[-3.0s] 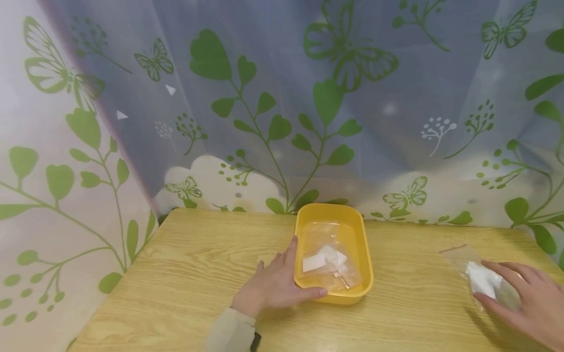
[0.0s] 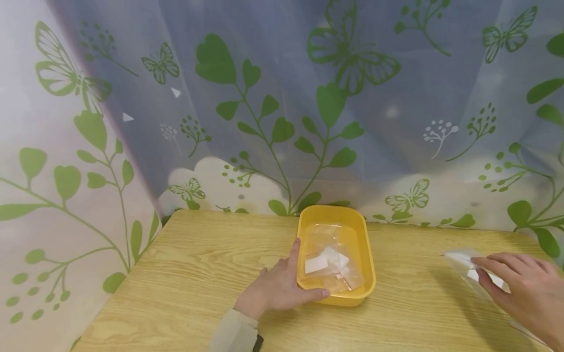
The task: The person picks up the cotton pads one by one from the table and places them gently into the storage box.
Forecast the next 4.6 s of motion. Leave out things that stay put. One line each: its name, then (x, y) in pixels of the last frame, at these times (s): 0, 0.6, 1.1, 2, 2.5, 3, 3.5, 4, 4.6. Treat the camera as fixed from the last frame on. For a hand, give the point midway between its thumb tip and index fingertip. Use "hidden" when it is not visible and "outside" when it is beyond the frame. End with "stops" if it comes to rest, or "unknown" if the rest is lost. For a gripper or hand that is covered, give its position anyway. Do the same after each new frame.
cotton pad in clear zip bag: (463, 259) (448, 254) (435, 251) (406, 244) (390, 244) (378, 241) (363, 238) (346, 235) (329, 232)
right hand: (466, 260) (453, 258) (440, 252) (412, 247) (397, 245) (385, 243) (370, 241) (352, 238) (336, 234)

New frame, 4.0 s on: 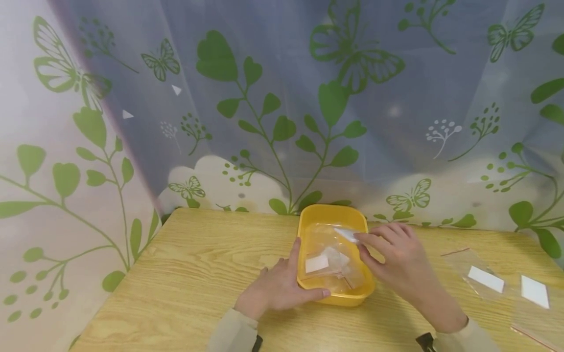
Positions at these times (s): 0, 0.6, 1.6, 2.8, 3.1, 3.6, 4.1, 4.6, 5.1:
cotton pad in clear zip bag: (347, 235) (329, 232) (319, 251) (314, 253) stops
right hand: (354, 238) (337, 234) (337, 247) (389, 250) (398, 255) (417, 260) (433, 265) (453, 267) (465, 268)

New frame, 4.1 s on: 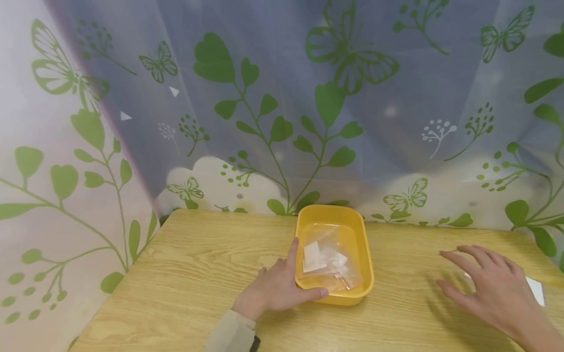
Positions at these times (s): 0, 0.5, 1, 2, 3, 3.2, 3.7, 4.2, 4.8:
cotton pad in clear zip bag: (469, 276) (469, 276) (469, 276) (482, 278) (481, 279) (480, 275) (470, 267) (469, 262) (452, 261)
right hand: (430, 264) (450, 266) (462, 267) (461, 272) (460, 277) (462, 276) (458, 267) (463, 267) (451, 265)

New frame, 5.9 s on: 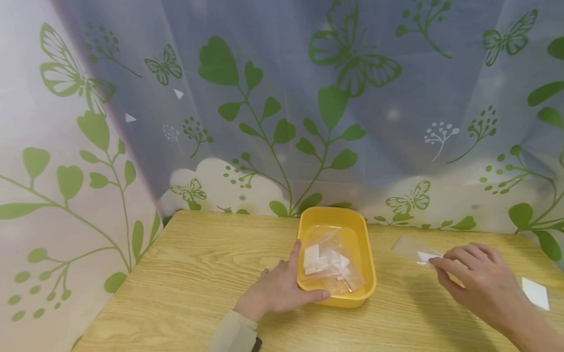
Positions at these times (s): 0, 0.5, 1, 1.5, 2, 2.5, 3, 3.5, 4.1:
cotton pad in clear zip bag: (425, 256) (406, 252) (387, 246) (369, 239) (348, 234) (337, 231) (331, 238) (333, 240) (338, 241)
right hand: (427, 263) (408, 258) (390, 251) (372, 243) (353, 237) (342, 235) (335, 236) (337, 237) (344, 239)

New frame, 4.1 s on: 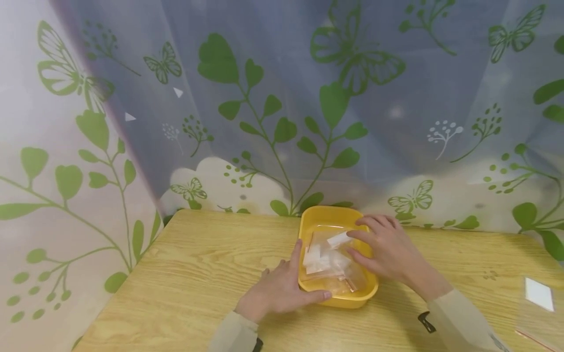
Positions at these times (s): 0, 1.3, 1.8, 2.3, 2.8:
right hand: (346, 239) (384, 250) (393, 258) (410, 267) (422, 274)

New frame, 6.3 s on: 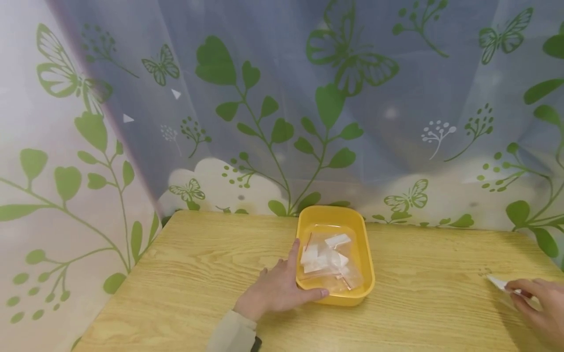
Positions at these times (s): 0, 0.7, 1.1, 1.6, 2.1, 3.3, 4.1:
square cotton pad in clear zip bag: (502, 286) (483, 280) (472, 277) (458, 271) (446, 263) (397, 235) (355, 226)
right hand: (498, 281) (486, 276) (469, 265) (458, 260) (449, 254) (403, 226) (363, 217)

